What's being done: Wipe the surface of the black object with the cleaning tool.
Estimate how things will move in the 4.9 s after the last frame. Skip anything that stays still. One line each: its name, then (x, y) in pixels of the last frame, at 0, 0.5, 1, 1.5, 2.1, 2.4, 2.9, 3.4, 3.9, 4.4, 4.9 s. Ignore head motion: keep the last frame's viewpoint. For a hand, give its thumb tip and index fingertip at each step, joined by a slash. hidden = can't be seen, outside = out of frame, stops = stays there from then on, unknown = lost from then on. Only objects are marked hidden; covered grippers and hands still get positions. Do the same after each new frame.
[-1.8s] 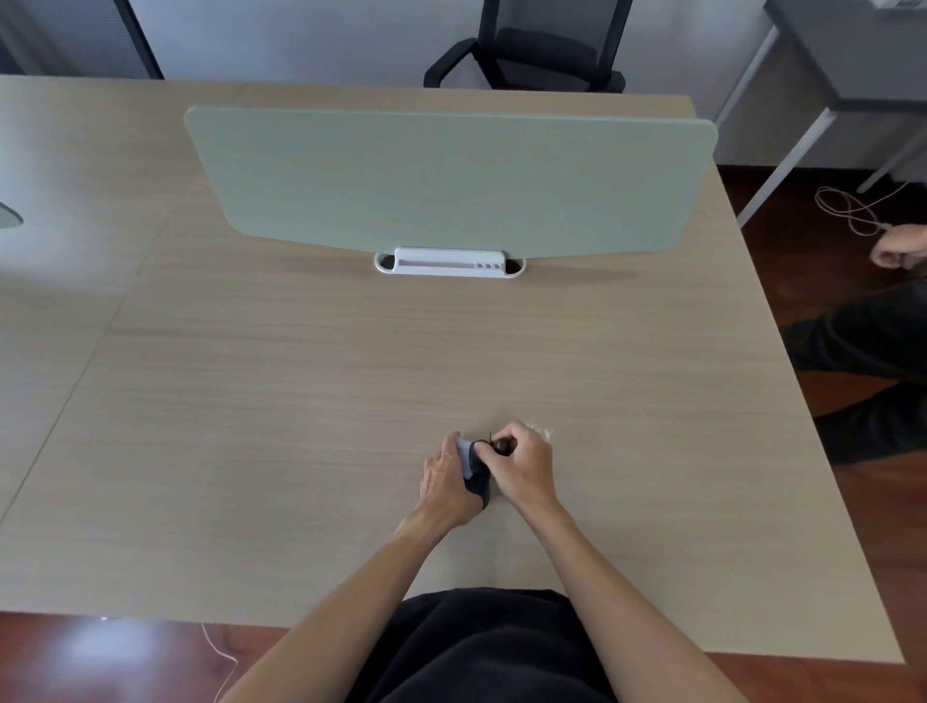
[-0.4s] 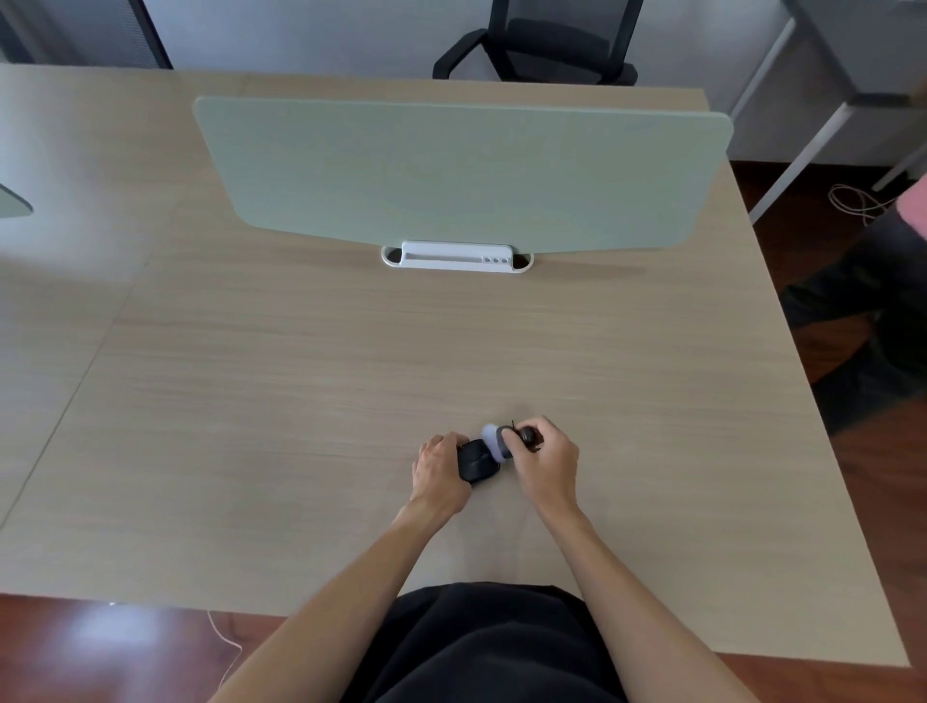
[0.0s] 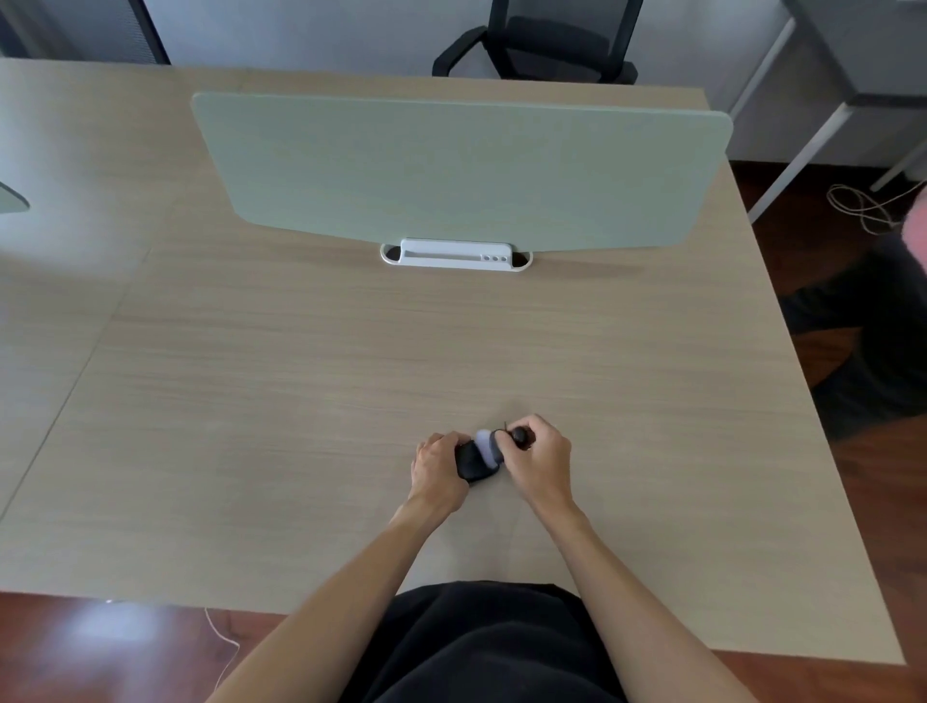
black computer mouse: (472, 462) (472, 455) (476, 443) (475, 440) (470, 440) (471, 448) (471, 441) (458, 413) (456, 423) (468, 432) (477, 431)
small brush with black handle and pale bristles: (501, 444) (497, 448) (492, 432) (518, 434) (490, 419) (512, 420) (477, 421) (464, 427) (493, 424) (513, 438) (496, 452)
left hand: (456, 480)/(468, 443) (455, 463)/(474, 437) (451, 451)/(478, 446) (448, 461)/(471, 431) (444, 462)/(464, 429) (437, 460)/(468, 425) (443, 459)/(455, 439) (470, 447)/(432, 420) (466, 453)/(447, 396) (468, 468)/(453, 407) (486, 477)/(459, 417)
right hand: (502, 438)/(507, 442) (505, 443)/(511, 450) (506, 428)/(515, 433) (524, 432)/(531, 438) (498, 413)/(508, 418) (519, 416)/(525, 423) (481, 416)/(491, 420) (465, 427)/(478, 430) (496, 426)/(506, 431) (520, 432)/(526, 440) (501, 445)/(512, 454)

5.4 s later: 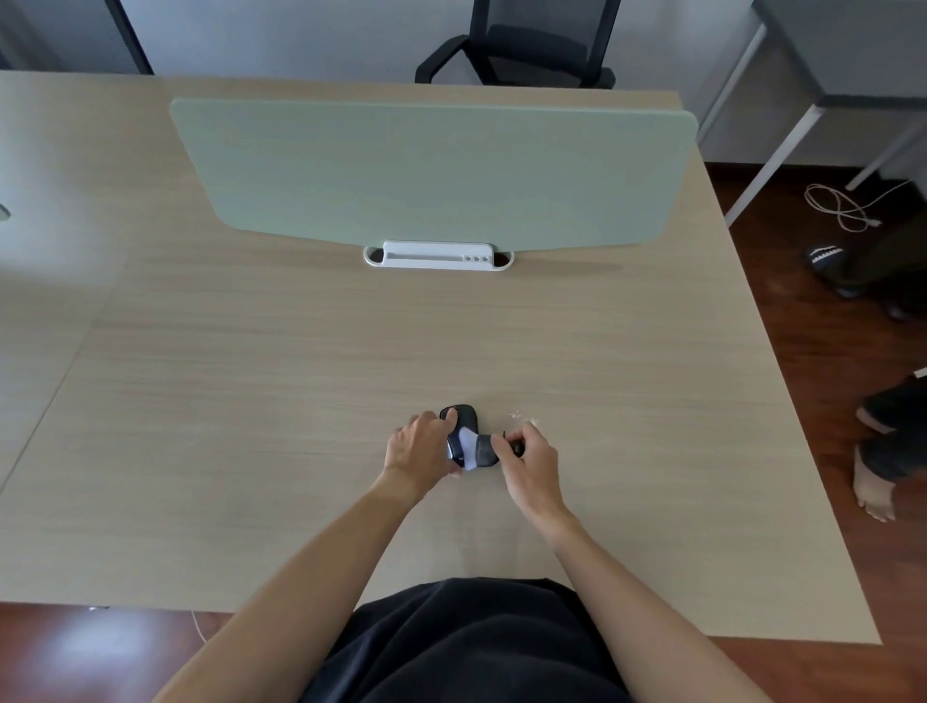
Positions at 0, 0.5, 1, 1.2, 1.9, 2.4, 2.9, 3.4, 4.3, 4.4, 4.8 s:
black computer mouse: (462, 429) (474, 441) (476, 442) (472, 444) (471, 452) (469, 449) (470, 428) (466, 422) (462, 428) stops
small brush with black handle and pale bristles: (488, 448) (502, 446) (504, 419) (490, 432) (487, 424) (486, 428) (483, 412) (497, 409) (499, 408) (500, 405) (493, 413)
left hand: (457, 468)/(449, 408) (463, 447)/(468, 432) (471, 469)/(456, 410) (454, 461)/(458, 410) (471, 470)/(454, 413) (479, 460)/(448, 392) (472, 444)/(461, 383) (456, 444)/(451, 386) (440, 444)/(454, 386) (438, 443)/(454, 387) (439, 445)/(440, 408)
right hand: (498, 438)/(506, 452) (507, 437)/(515, 446) (511, 409)/(517, 418) (499, 415)/(507, 423) (495, 412)/(504, 420) (494, 414)/(503, 421) (489, 401)/(499, 408) (505, 399)/(511, 406) stops

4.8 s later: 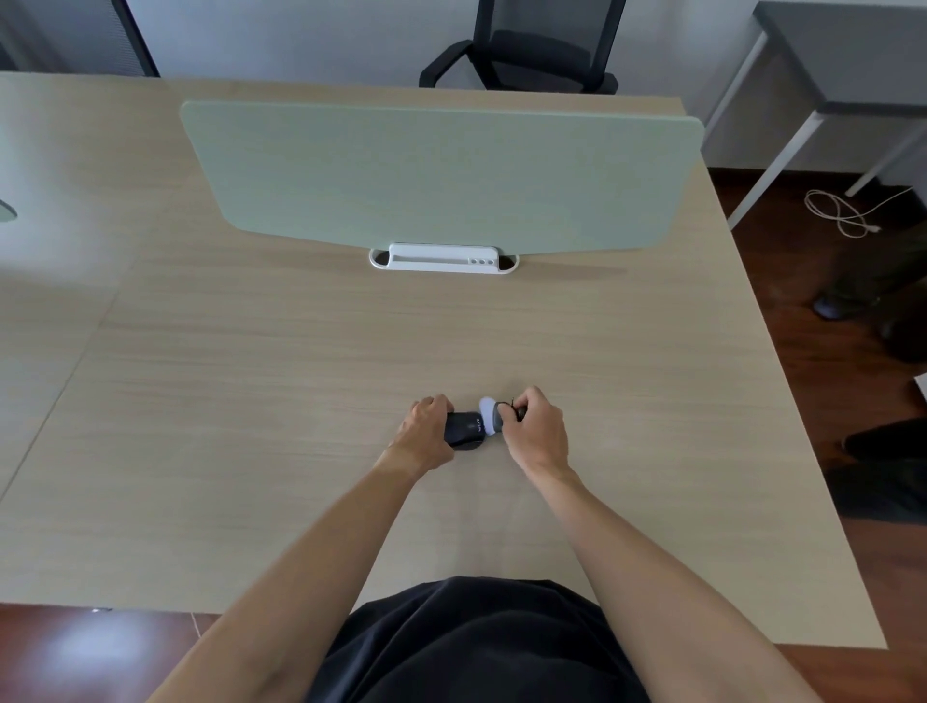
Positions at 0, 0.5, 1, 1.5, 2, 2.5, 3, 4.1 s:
small brush with black handle and pale bristles: (500, 416) (492, 405) (483, 414) (469, 427) (481, 427) (475, 425) (488, 417) (472, 405)
left hand: (445, 447)/(446, 411) (450, 456)/(446, 413) (447, 454)/(448, 409) (435, 453)/(452, 419) (487, 454)/(442, 404) (465, 479)/(456, 395) (477, 477)/(449, 394) (475, 480)/(440, 391)
right hand: (510, 409)/(515, 414) (504, 393)/(510, 402) (491, 406)/(498, 413) (477, 414)/(484, 420) (487, 420)/(496, 427) (481, 410)/(491, 417) (495, 410)/(503, 416) (473, 389)/(482, 397)

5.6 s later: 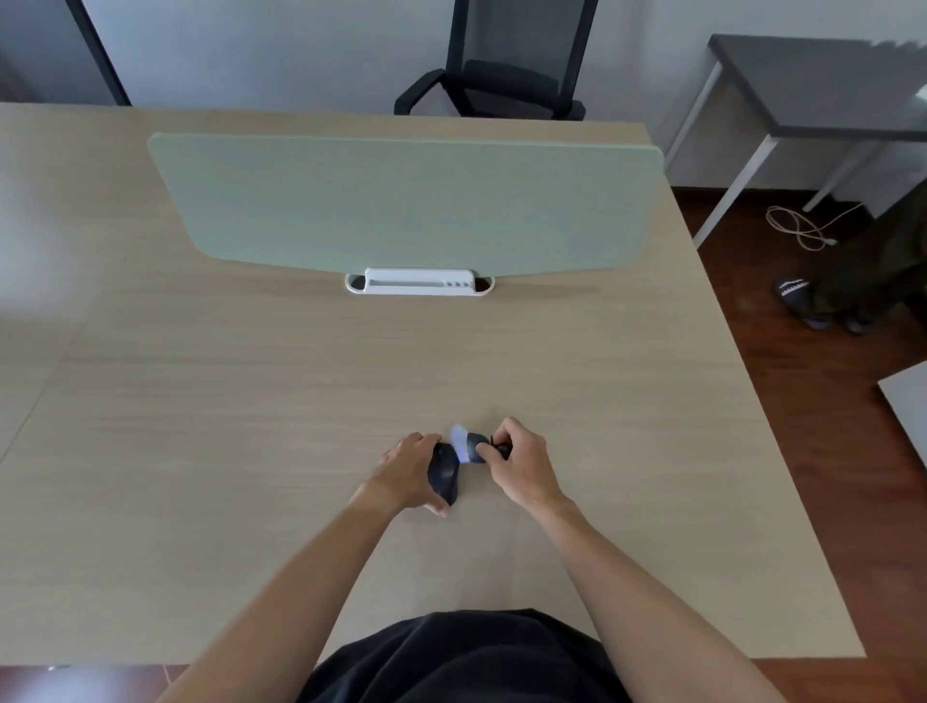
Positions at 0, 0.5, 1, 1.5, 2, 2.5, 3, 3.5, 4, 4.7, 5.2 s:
black computer mouse: (443, 473) (444, 468) (433, 452) (432, 465) (431, 464) (434, 450) (429, 451) (435, 448) (436, 447) (435, 451) (431, 440)
small brush with black handle and pale bristles: (478, 446) (474, 445) (466, 443) (460, 457) (451, 469) (445, 461) (449, 447) (448, 460) (448, 464) (471, 437) (467, 440)
left hand: (451, 512)/(441, 449) (450, 506)/(439, 459) (455, 485)/(425, 436) (421, 490)/(440, 426) (427, 483)/(433, 435) (433, 469)/(411, 446) (428, 473)/(407, 450) (430, 485)/(422, 434) (426, 491)/(412, 429) (402, 457)/(429, 425) (430, 460)/(403, 437)
right hand: (485, 450)/(499, 454) (486, 441)/(499, 445) (476, 434)/(478, 440) (470, 446)/(478, 455) (461, 459)/(473, 468) (453, 457)/(468, 462) (461, 442)/(475, 449) (464, 450)/(475, 457) (461, 454)/(470, 460) (480, 427)/(486, 436) (475, 439)/(484, 450)

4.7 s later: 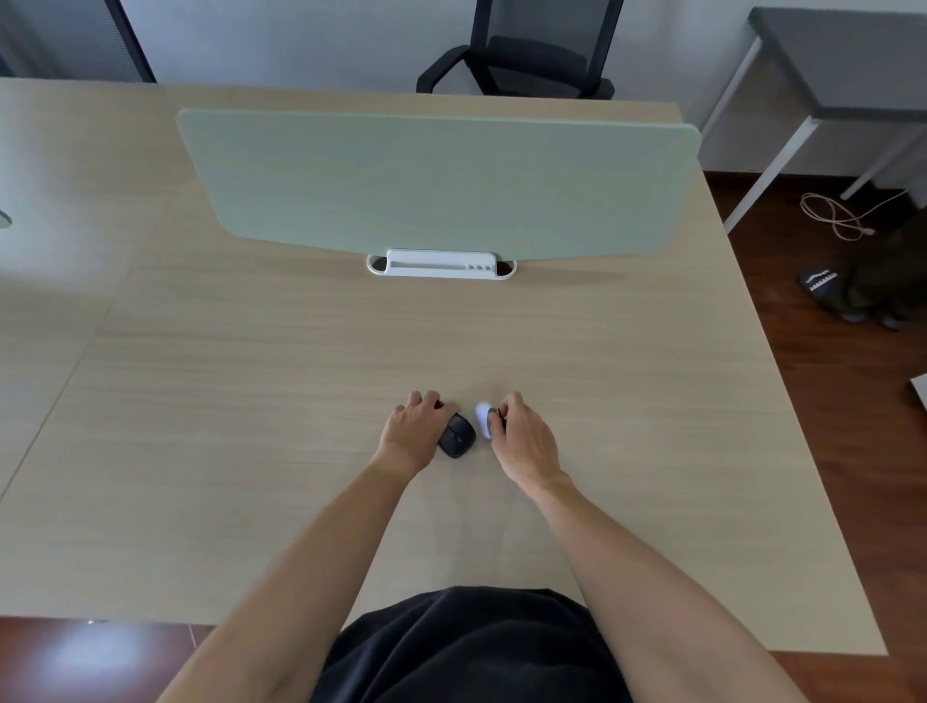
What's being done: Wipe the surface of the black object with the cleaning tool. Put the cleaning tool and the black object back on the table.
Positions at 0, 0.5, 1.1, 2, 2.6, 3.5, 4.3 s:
small brush with black handle and pale bristles: (491, 420) (487, 423) (480, 405) (477, 422) (456, 458) (475, 452) (485, 430)
left hand: (422, 438)/(449, 407) (450, 442)/(423, 419) (422, 450)/(422, 420) (427, 469)/(427, 418) (443, 467)/(454, 411) (457, 477)/(451, 412) (449, 474)/(443, 417)
right hand: (501, 411)/(507, 420) (495, 422)/(504, 433) (490, 396)/(495, 406) (485, 416)/(493, 422) (462, 452)/(471, 452) (488, 445)/(500, 449) (492, 452)/(489, 446)

